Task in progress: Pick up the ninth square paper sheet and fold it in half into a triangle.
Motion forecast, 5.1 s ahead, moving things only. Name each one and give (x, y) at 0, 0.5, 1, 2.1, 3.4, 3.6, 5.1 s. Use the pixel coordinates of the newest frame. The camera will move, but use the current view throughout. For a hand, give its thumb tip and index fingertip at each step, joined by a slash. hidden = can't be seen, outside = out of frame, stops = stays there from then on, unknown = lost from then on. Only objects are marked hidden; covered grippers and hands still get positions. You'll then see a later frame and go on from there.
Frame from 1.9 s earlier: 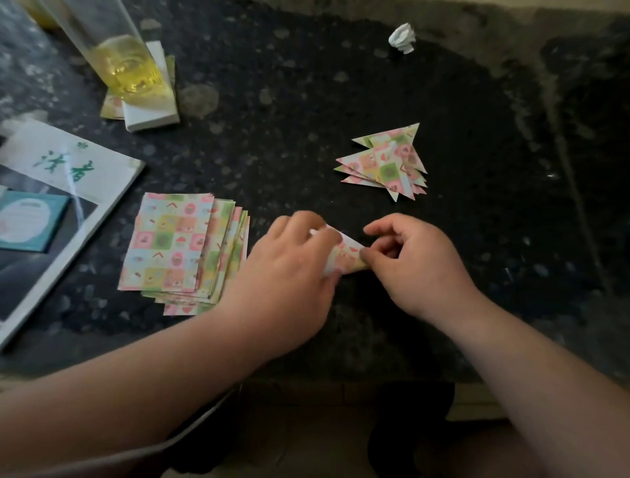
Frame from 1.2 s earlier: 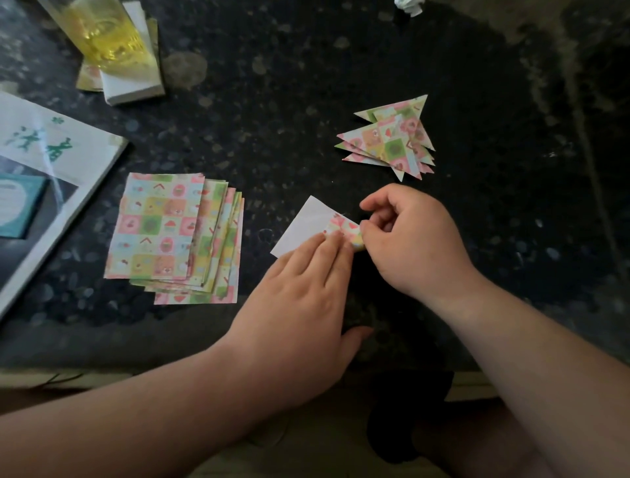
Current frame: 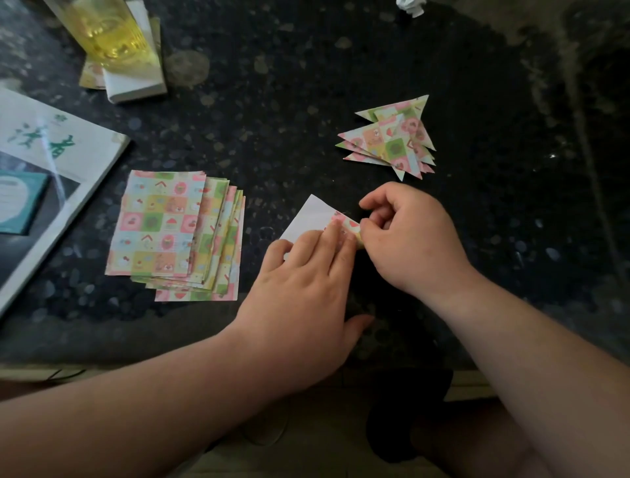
pastel patterned paper sheet: (318, 223) (318, 223) (319, 223) (329, 224) (328, 225) (327, 224) (353, 237)
left hand: (367, 311)/(343, 234) (369, 313)/(343, 234) (371, 313)/(343, 232) (405, 313)/(390, 232) (418, 310)/(392, 226) (421, 309)/(390, 227) (350, 230)/(352, 212)
right hand: (365, 217)/(359, 203) (364, 215)/(358, 202) (365, 216)/(358, 203) (415, 236)/(403, 227) (420, 246)/(399, 236) (417, 246)/(396, 233) (378, 243)/(386, 244)

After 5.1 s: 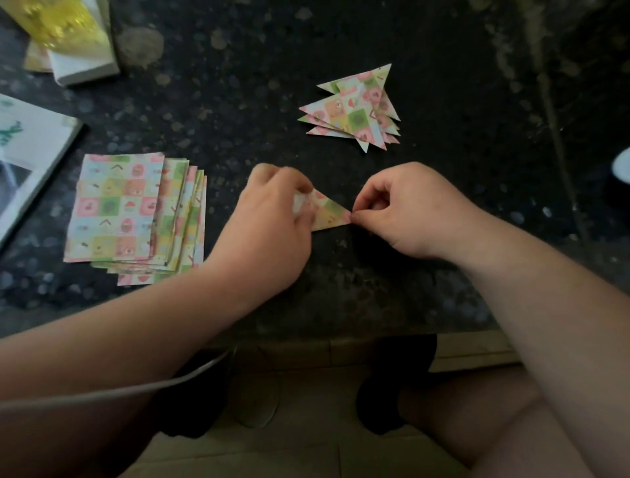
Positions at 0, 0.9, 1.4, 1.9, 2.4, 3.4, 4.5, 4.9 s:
pastel patterned paper sheet: (317, 210) (316, 209) (322, 212) (288, 197) (287, 199) (286, 200) (284, 204) (292, 211)
left hand: (312, 202)/(314, 184) (302, 186)/(301, 151) (296, 196)/(308, 195) (372, 272)/(320, 200) (376, 284)/(325, 200) (391, 314)/(355, 202) (371, 302)/(331, 201) (322, 321)/(280, 216)
right hand: (343, 215)/(350, 215) (342, 207)/(351, 216) (340, 208)/(352, 215) (343, 207)/(354, 216) (342, 207)/(351, 214) (364, 203)/(361, 212) (361, 279)/(343, 195) (366, 274)/(344, 197)

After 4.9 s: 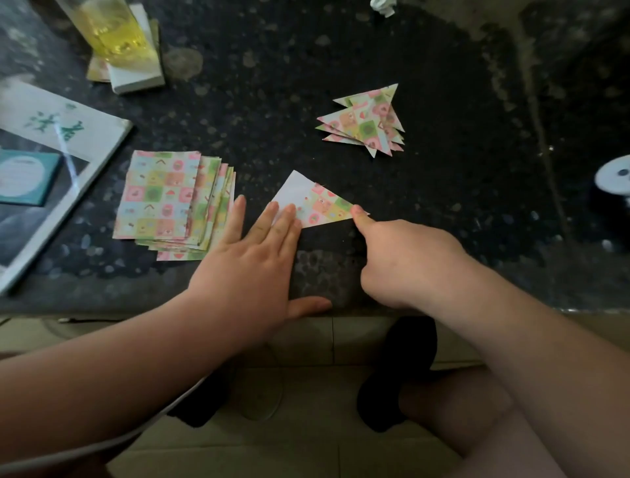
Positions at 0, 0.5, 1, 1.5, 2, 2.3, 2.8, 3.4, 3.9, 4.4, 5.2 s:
pastel patterned paper sheet: (308, 203) (304, 204) (305, 203) (303, 204) (305, 192) (303, 171) (307, 178) (256, 149) (291, 172) (303, 178) (312, 189)
left hand: (331, 296)/(298, 207) (316, 316)/(282, 216) (324, 314)/(286, 213) (312, 259)/(290, 215) (283, 201)/(244, 177) (301, 194)/(298, 205) (305, 201)/(305, 210) (260, 165)/(257, 168) (292, 190)/(282, 198) (306, 202)/(303, 215) (275, 184)/(279, 193)
right hand: (371, 260)/(353, 194) (317, 280)/(305, 201) (359, 265)/(341, 192) (342, 199)/(358, 187) (303, 216)/(317, 225) (304, 205)/(298, 215) (307, 216)/(302, 225) (340, 218)/(337, 220) (317, 225)/(317, 236) (293, 224)/(304, 243) (308, 234)/(318, 267)

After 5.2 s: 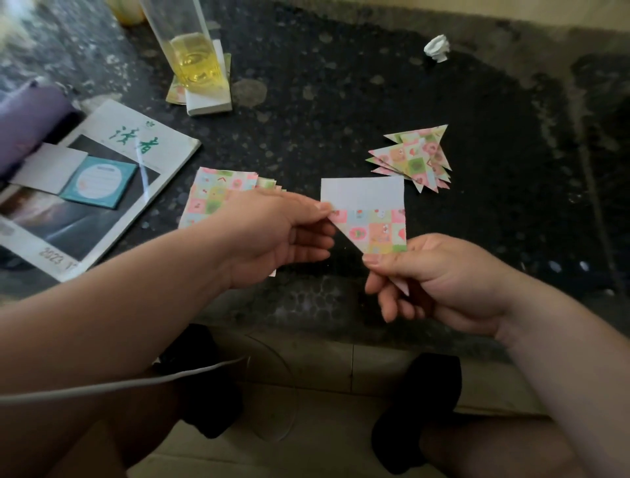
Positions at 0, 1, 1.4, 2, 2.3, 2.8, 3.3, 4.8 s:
pastel patterned paper sheet: (371, 221) (352, 280) (348, 281) stops
left hand: (334, 212)/(338, 220) (328, 284)/(328, 256) (337, 277)/(337, 241) (338, 275)/(338, 236) (336, 276)/(334, 238) (335, 276)/(336, 237) (337, 277)/(336, 240) (338, 272)/(333, 242)
right hand: (365, 263)/(371, 296) (357, 243)/(358, 241) (357, 246)/(354, 244) (361, 253)/(353, 248) (362, 255)/(353, 247) (361, 257)/(352, 249) stops

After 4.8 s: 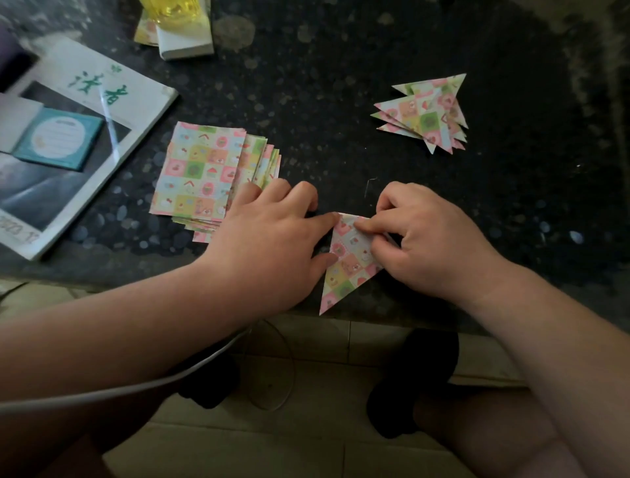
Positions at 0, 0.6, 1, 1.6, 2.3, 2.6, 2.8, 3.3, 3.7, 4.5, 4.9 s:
pastel patterned paper sheet: (350, 257) (360, 256) (360, 254) (365, 253) (367, 255) (355, 258) (354, 257) (376, 247) (380, 258) (377, 256) (387, 274)
left hand: (339, 243)/(333, 210) (345, 256)/(337, 212) (344, 260)/(322, 225) (355, 256)/(350, 201) (352, 257)/(362, 197) (357, 233)/(344, 185) (355, 238)/(340, 202) (377, 202)/(373, 209) (375, 197)/(385, 211) (363, 190)/(367, 207) (360, 209)/(362, 225)
right hand: (361, 226)/(353, 221) (374, 226)/(342, 204) (376, 231)/(348, 206) (374, 235)/(344, 200) (417, 245)/(398, 230) (360, 218)/(372, 200) (355, 229)/(367, 215) (374, 202)/(375, 210) (378, 203)/(383, 216) (381, 186)/(378, 211) (396, 212)/(395, 230)

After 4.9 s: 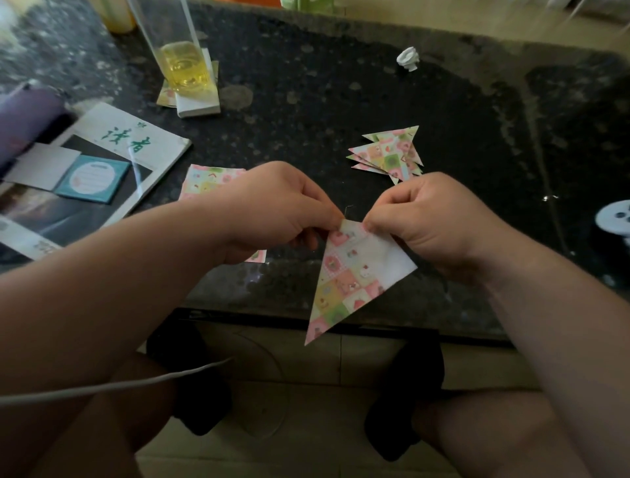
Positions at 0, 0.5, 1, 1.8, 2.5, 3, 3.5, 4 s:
pastel patterned paper sheet: (357, 270) (359, 226) (350, 265) (351, 273) stops
left hand: (336, 222)/(337, 234) (327, 207)/(326, 207) (326, 239)/(323, 241) (313, 252)/(329, 249) (322, 289)/(333, 264) (329, 311)/(333, 268) (348, 315)/(337, 265) (366, 313)/(355, 260)
right hand: (362, 224)/(361, 237) (362, 217)/(361, 216) (354, 247)/(356, 248) (370, 257)/(355, 250) (368, 262)/(354, 259) (368, 265)/(355, 260) (365, 271)/(348, 262) (357, 313)/(350, 268)

